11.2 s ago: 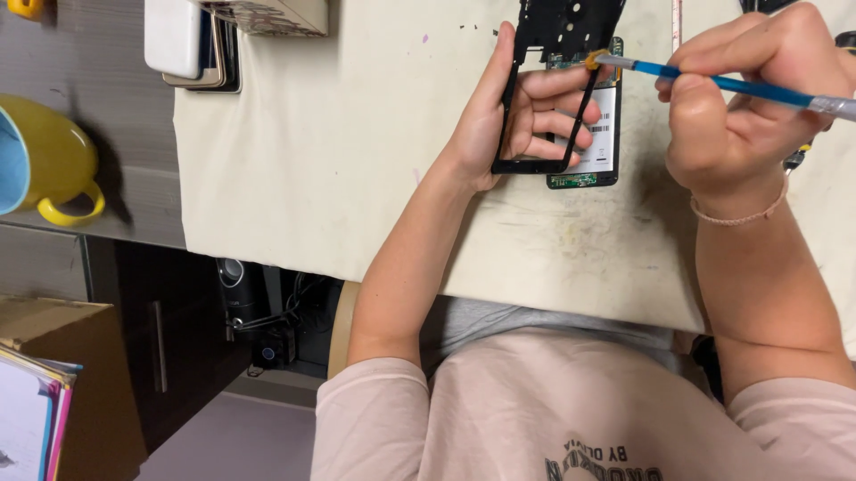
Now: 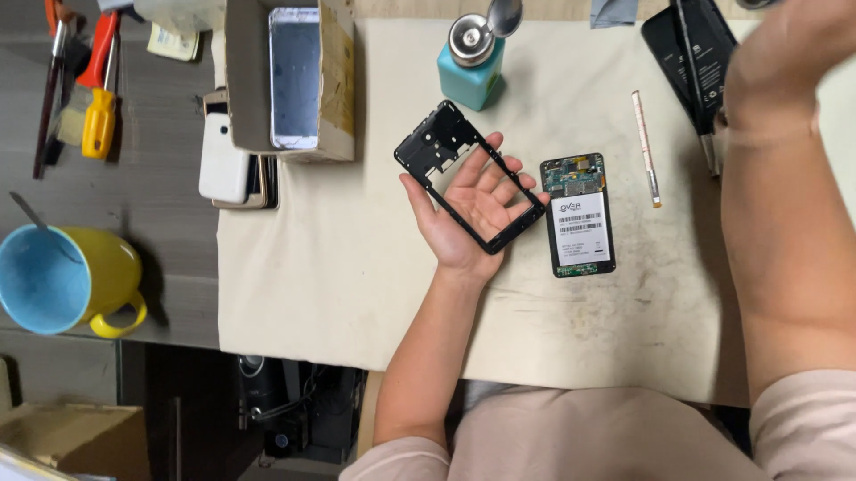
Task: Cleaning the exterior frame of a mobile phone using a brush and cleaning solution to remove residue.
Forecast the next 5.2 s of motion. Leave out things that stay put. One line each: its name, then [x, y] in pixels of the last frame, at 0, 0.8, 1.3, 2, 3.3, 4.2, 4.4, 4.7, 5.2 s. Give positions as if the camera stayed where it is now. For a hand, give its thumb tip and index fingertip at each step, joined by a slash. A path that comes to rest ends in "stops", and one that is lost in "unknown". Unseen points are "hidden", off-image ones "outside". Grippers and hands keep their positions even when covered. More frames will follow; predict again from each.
black plastic phone frame: [469, 176] [521, 180] [512, 178] [471, 189] [496, 209] stops
blue double-ended brush: hidden [637, 210] [677, 171] [536, 76] [562, 172] [608, 219] [660, 52] [670, 43] [684, 30]
left hand: [398, 179]/[501, 135] [476, 172]/[558, 162] [456, 172]/[543, 145] [440, 191]/[450, 122] [414, 168]/[484, 131] [425, 174]/[503, 142] [419, 169]/[499, 133] stops
right hand: outside [570, 167]/[550, 154] [601, 130]/[626, 127] [499, 55]/[493, 53] [495, 156]/[483, 152] [517, 190]/[506, 186] [635, 41]/[631, 35] outside [696, 81]/[698, 72]

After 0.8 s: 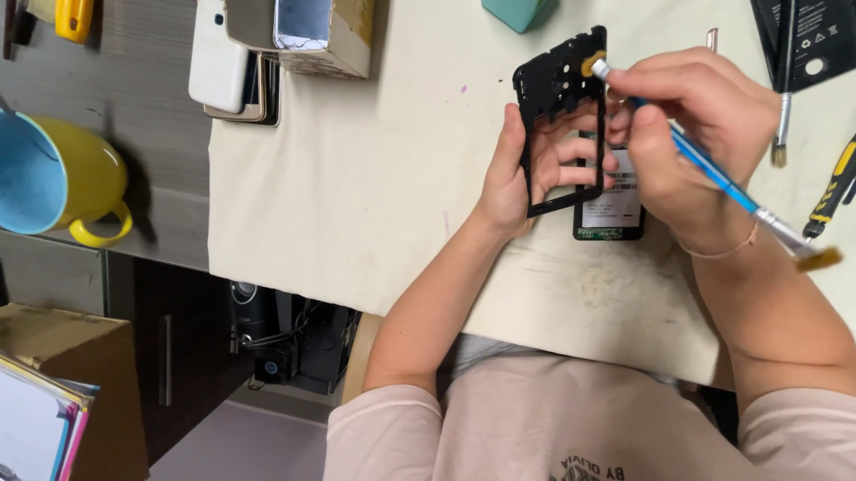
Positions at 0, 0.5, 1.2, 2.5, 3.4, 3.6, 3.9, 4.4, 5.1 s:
black plastic phone frame: [562, 120] [553, 114] [503, 122] [527, 150] [528, 154] [529, 150] [525, 149] [526, 152] [536, 158]
blue double-ended brush: [709, 163] [767, 121] outside [619, 110] [668, 171] outside outside outside outside
left hand: [511, 103]/[609, 104] [489, 99]/[598, 77] [468, 118]/[490, 37] [439, 89]/[529, 53] [454, 93]/[551, 67] [446, 89]/[548, 56] [442, 86]/[542, 55] [438, 89]/[541, 60] [465, 107]/[550, 63]
right hand: [639, 98]/[612, 83] [683, 58]/[716, 58] outside [541, 81]/[527, 74] [564, 122]/[549, 118] outside outside [795, 22]/[800, 11] outside

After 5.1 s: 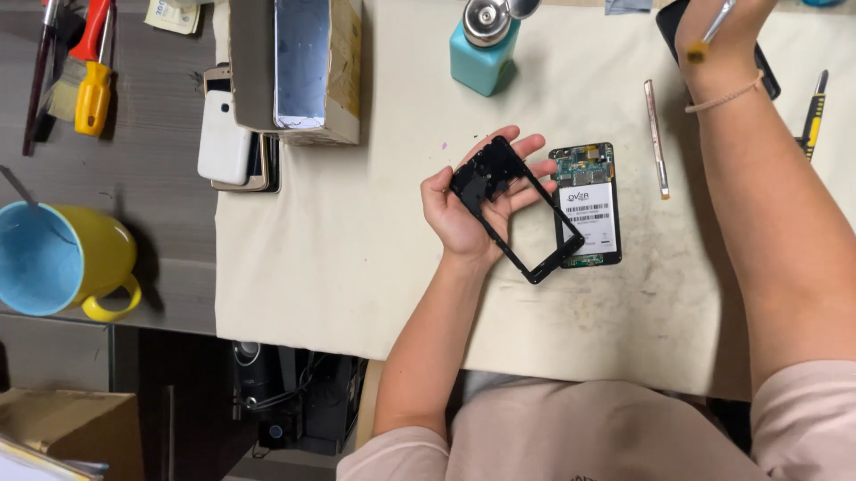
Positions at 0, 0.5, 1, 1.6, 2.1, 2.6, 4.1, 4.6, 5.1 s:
black plastic phone frame: [516, 207] [584, 170] [637, 171] [647, 168] [645, 153] [616, 148] hidden hidden [556, 155]
blue double-ended brush: [725, 8] [784, 181] [786, 268] [773, 269] [757, 233] [748, 192] [708, 193] [743, 153] [746, 140]
left hand: [447, 170]/[516, 127] [492, 112]/[598, 55] [556, 123]/[704, 66] [566, 102]/[713, 73] [549, 73]/[677, 84] [561, 62]/[660, 93] unknown
right hand: outside [706, 140]/[645, 122] [683, 218]/[623, 196] [679, 228]/[623, 199] [670, 203]/[616, 180] [669, 167]/[617, 155] [630, 184]/[589, 181] [689, 138]/[648, 147] [678, 129]/[641, 139]

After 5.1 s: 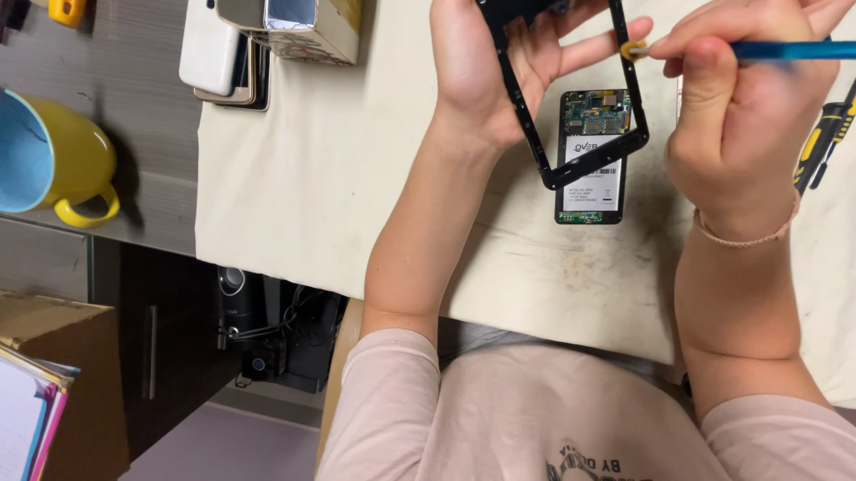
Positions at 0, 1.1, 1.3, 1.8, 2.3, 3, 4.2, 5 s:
black plastic phone frame: [564, 67] [585, 67] [518, 32] [477, 10] [542, 32] [652, 98] [637, 88] [625, 90]
blue double-ended brush: [782, 51] hidden [827, 61] [774, 198] stops
long black-handled brush: [763, 6] [763, 6] [763, 6] [763, 6] outside outside [801, 251] [776, 248]
left hand: outside outside outside outside outside [548, 9]/outside outside outside
right hand: [706, 34]/[662, 56] [820, 66]/[742, 73] [708, 114]/[761, 176] [738, 111]/[784, 116] [810, 65]/[829, 82] [818, 123]/[713, 92] [726, 122]/[696, 65] [682, 122]/[674, 76]

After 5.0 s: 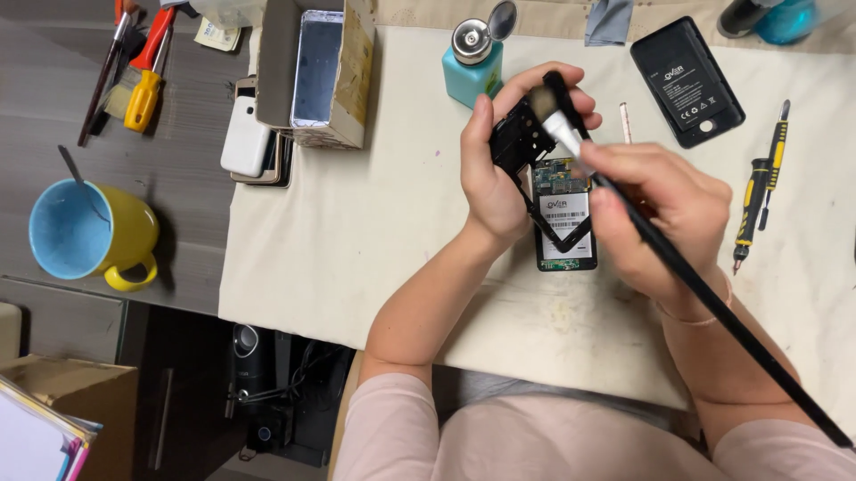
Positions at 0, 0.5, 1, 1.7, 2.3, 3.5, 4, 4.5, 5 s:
black plastic phone frame: [555, 163] [555, 165] [557, 168] [533, 152] [538, 153] [553, 157] [550, 155] [551, 147] [535, 147]
long black-handled brush: [689, 274] [699, 267] [717, 243] [701, 244] [684, 269] [666, 293] [655, 288] [658, 288] [665, 275]
left hand: [483, 96]/[571, 77] [483, 91]/[578, 76] [484, 86]/[584, 77] [453, 86]/[546, 67] [466, 82]/[556, 60] [509, 99]/[584, 80] [504, 95]/[583, 80] [479, 81]/[579, 72] [457, 81]/[553, 58]
right hand: [599, 183]/[589, 152] [613, 174]/[599, 142] [629, 165]/[622, 132] [604, 188]/[585, 155] [590, 187]/[573, 160] [574, 214]/[547, 185] [567, 216]/[543, 185] [559, 210]/[534, 183] [583, 183]/[563, 147]

